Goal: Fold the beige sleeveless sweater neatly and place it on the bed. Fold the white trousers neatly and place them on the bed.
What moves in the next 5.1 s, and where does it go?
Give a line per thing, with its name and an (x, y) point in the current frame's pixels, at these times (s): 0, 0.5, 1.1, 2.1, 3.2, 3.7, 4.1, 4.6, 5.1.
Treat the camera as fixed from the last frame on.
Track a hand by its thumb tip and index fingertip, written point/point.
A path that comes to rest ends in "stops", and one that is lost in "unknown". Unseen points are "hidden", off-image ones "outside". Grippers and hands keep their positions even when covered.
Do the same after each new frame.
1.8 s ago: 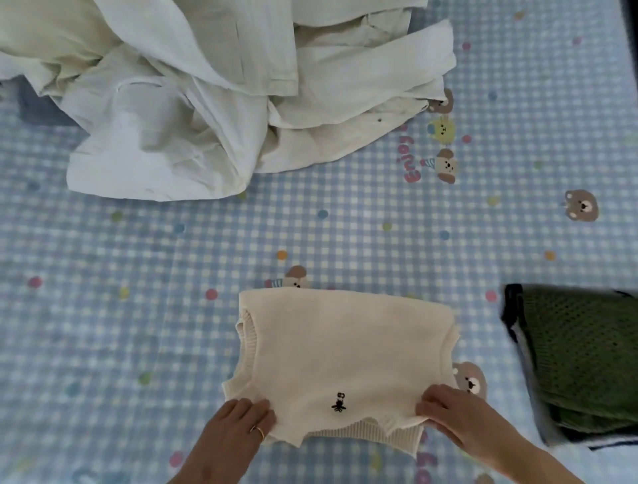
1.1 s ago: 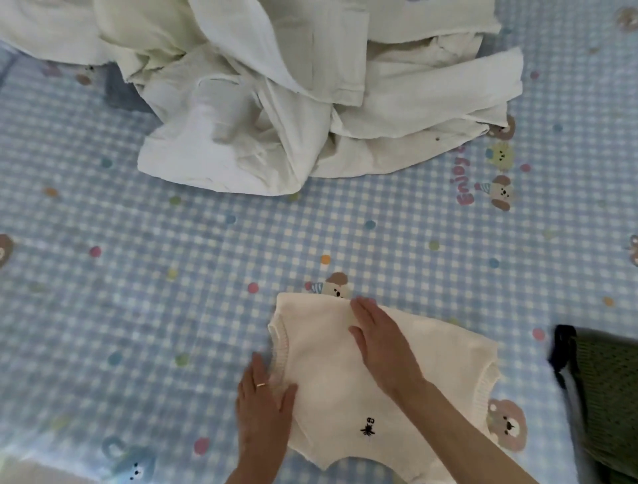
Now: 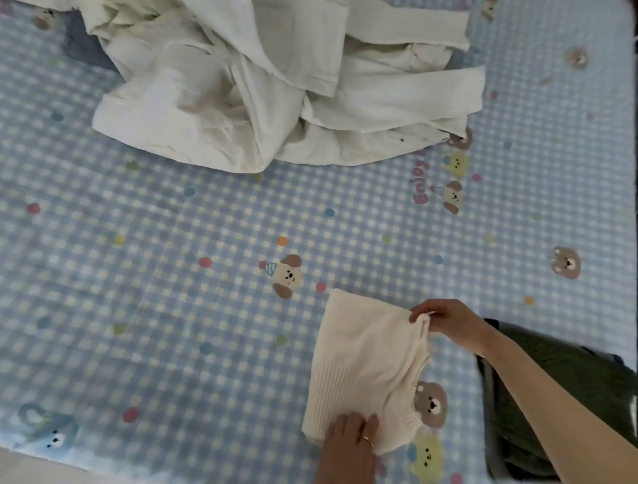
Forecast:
beige sleeveless sweater: (367, 369) (413, 381) outside hidden hidden (592, 418) stops
white trousers: (294, 42) (294, 42) (294, 42) (294, 42) (253, 35) (258, 227) (267, 280) (276, 331) (310, 345)
left hand: (392, 474)/(376, 440) (334, 403)/(316, 402) (534, 362)/(515, 345) (158, 287)/(161, 284) (148, 31)/outside (102, 228)/(123, 244) unknown
right hand: (425, 322)/(411, 322) (409, 338)/(414, 333) (615, 450)/(620, 457) (329, 227)/(330, 221) (235, 146)/(225, 119) (434, 341)/(448, 338) unknown

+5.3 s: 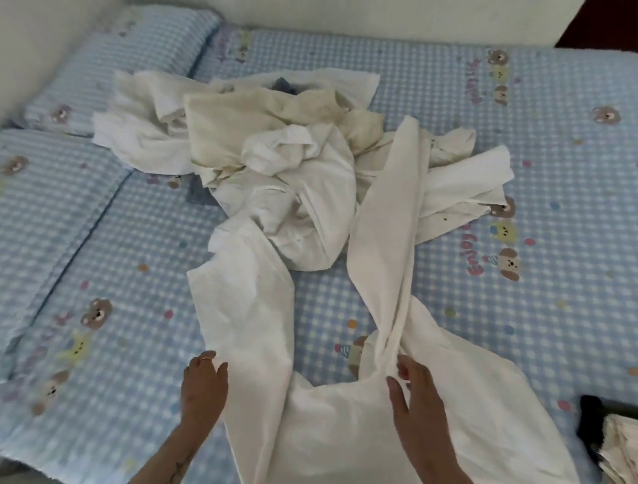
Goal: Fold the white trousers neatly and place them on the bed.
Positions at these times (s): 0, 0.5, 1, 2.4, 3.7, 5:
white trousers: (344, 409) (238, 319) (68, 354) (374, 292) (233, 258) (239, 255)
left hand: (222, 369)/(213, 360) (196, 273)/(191, 274) outside (270, 260)/(276, 247) (178, 187)/(178, 151) (109, 268)/(109, 267)
right hand: (389, 380)/(395, 359) (256, 245)/(263, 235) (84, 285)/(89, 289) (384, 218)/(404, 226) (180, 227)/(167, 230) (275, 225)/(280, 223)

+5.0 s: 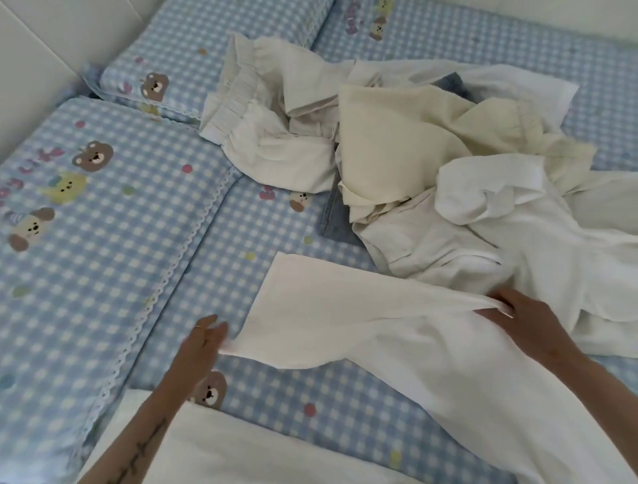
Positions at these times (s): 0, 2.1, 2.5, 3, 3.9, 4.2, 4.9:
white trousers: (449, 364) outside outside outside outside outside outside
right hand: (478, 311)/(487, 309) outside outside outside (332, 445)/(343, 449) (230, 441)/(220, 434) (161, 412)/(169, 390)

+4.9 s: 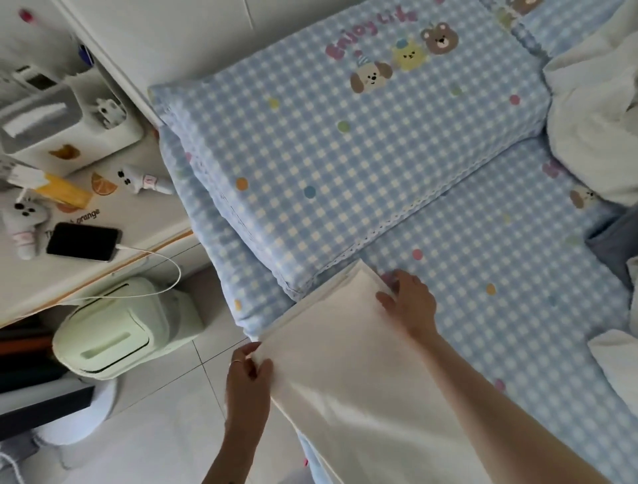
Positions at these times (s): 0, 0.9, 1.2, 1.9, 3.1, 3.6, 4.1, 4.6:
white trousers: (374, 399) (382, 386) (395, 373) (455, 470) outside outside outside outside
left hand: (266, 361)/(263, 346) (280, 328)/(274, 329) (292, 306)/(288, 309) (419, 450)/(421, 406) outside outside outside outside
right hand: (381, 293)/(387, 281) (361, 276)/(362, 267) (396, 254)/(403, 247) outside outside outside outside outside

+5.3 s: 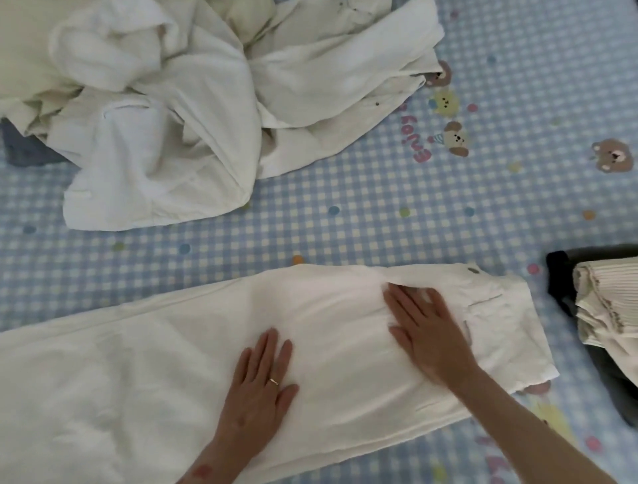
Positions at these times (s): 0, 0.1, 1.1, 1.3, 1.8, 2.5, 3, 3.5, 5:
white trousers: (229, 364) (229, 364) (132, 403) (102, 406) (99, 402) (50, 421) outside (138, 397) (605, 346)
left hand: (292, 377)/(282, 344) (311, 371)/(296, 335) (208, 408)/(221, 382) (162, 378)/(162, 370) (150, 385)/(132, 364) outside outside (152, 460)/(182, 400) (498, 348)/(476, 326)
right hand: (394, 323)/(389, 290) (431, 321)/(425, 289) (180, 425)/(221, 354) (245, 366)/(269, 324) (214, 353)/(247, 314) outside outside (203, 304)/(171, 307) outside

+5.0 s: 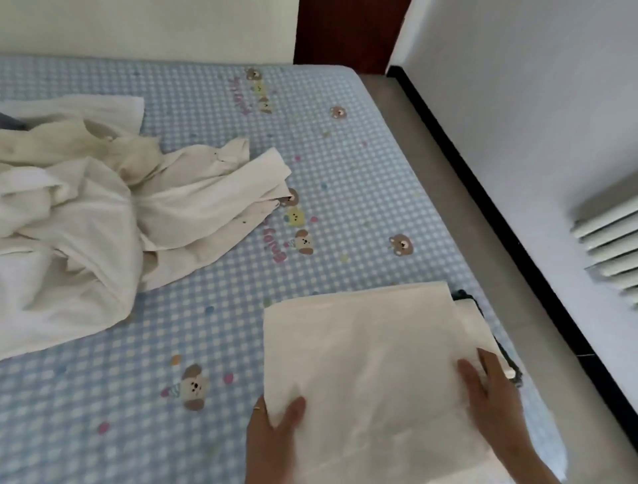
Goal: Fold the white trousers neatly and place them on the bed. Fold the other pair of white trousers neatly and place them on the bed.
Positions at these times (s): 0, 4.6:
white trousers: (70, 254) outside
left hand: (301, 402)/(288, 389) outside
right hand: (462, 364)/(469, 355) outside/(28, 379)

